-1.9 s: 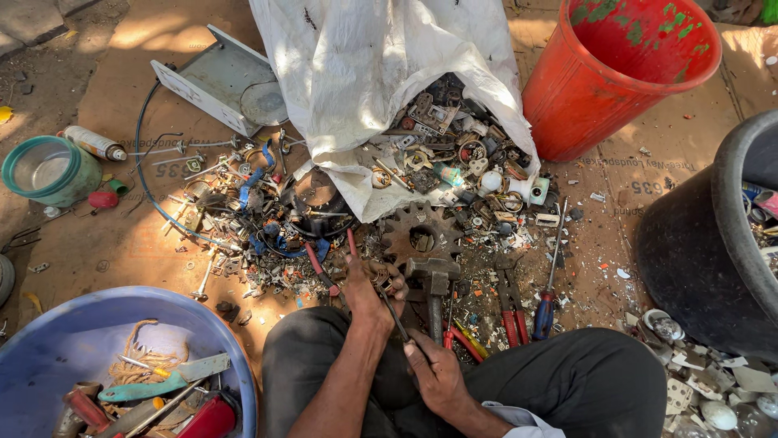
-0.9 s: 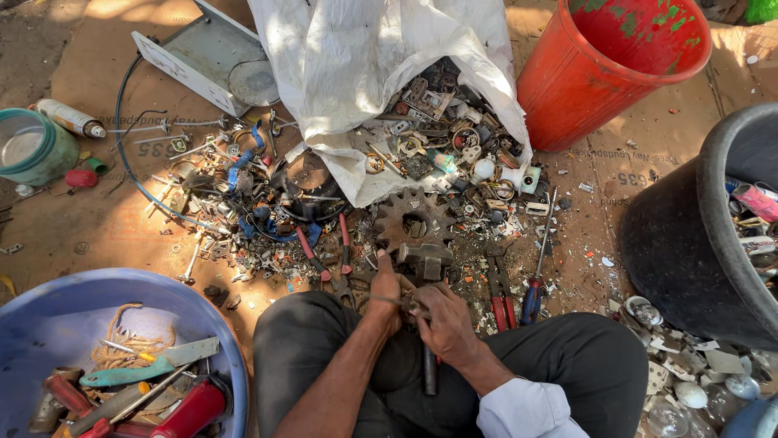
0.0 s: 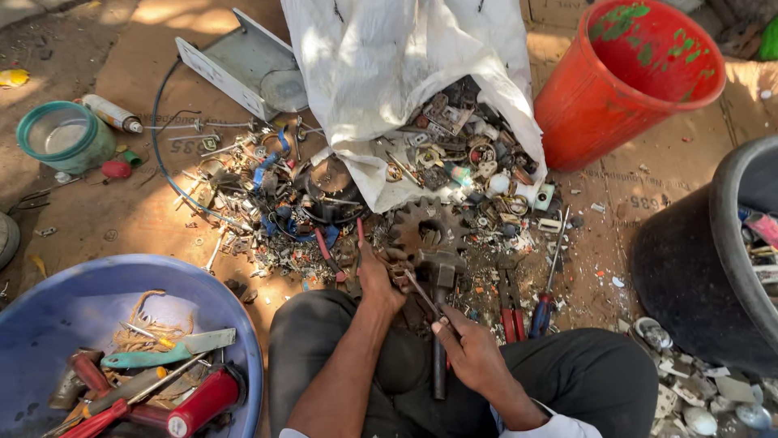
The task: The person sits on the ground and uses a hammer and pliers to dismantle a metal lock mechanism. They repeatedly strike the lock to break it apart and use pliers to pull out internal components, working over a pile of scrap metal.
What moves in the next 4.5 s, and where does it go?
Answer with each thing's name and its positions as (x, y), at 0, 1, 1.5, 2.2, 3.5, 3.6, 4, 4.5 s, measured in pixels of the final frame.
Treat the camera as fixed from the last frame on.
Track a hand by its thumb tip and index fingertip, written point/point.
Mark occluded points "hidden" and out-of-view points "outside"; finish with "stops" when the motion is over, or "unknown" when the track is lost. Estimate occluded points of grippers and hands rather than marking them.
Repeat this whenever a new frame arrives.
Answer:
rusty metal lock mechanism: (397, 274) (393, 273) (399, 275) (382, 263) (371, 258) (386, 256) (383, 262) (361, 256)
thin metal prying tool: (427, 299) (405, 304) (406, 309) (414, 309) (416, 312) (426, 291) (412, 267) (409, 284)
left hand: (360, 240)/(398, 255) (357, 250)/(387, 261) (362, 250)/(394, 259) (341, 246)/(385, 262) (340, 243)/(365, 244) (362, 240)/(380, 239) (354, 242)/(378, 247) (342, 239)/(353, 243)
right hand: (436, 325)/(441, 305) (409, 330)/(415, 307) (406, 329)/(404, 316) (422, 336)/(425, 345) (425, 336)/(436, 324) (433, 325)/(443, 310) (421, 299)/(431, 283) (414, 311)/(423, 307)

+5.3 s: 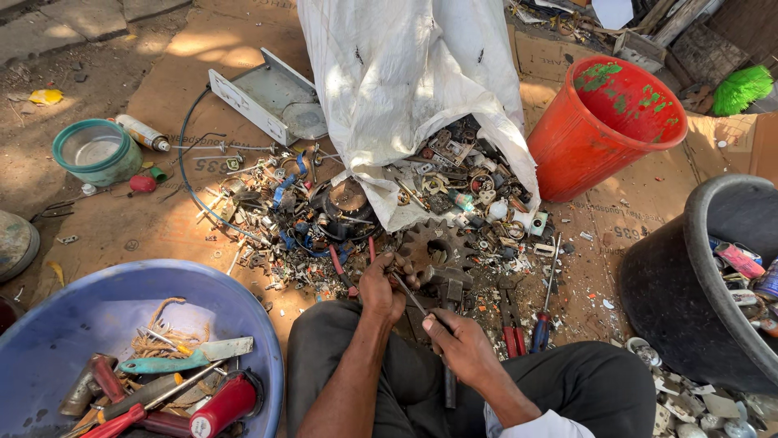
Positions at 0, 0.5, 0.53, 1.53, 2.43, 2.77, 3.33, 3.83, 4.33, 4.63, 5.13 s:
rusty metal lock mechanism: (400, 270) (397, 269) (396, 269) (396, 266) (408, 272) (407, 272) (417, 275) (422, 285) (413, 274) (439, 294) (417, 277)
thin metal prying tool: (413, 299) (397, 298) (397, 298) (398, 292) (440, 284) (417, 300) (444, 293) (452, 289) (481, 316) (468, 294) (527, 271)
left hand: (388, 255)/(399, 261) (374, 256)/(392, 258) (373, 256)/(392, 257) (375, 253)/(390, 251) (396, 257)/(408, 250) (395, 257)/(408, 252) (410, 262)/(422, 258) (414, 266)/(430, 267) (398, 261)/(413, 259) (432, 272)/(451, 280) (421, 267)/(426, 264)
right hand: (426, 323)/(426, 330) (403, 325)/(406, 320) (402, 325)/(405, 322) (402, 312)/(400, 304) (457, 297)/(446, 292) (417, 314)/(421, 303) (452, 305)/(449, 295) (464, 315)/(460, 290) (471, 324)/(480, 322) (451, 295)/(458, 279) (515, 275)/(524, 267)

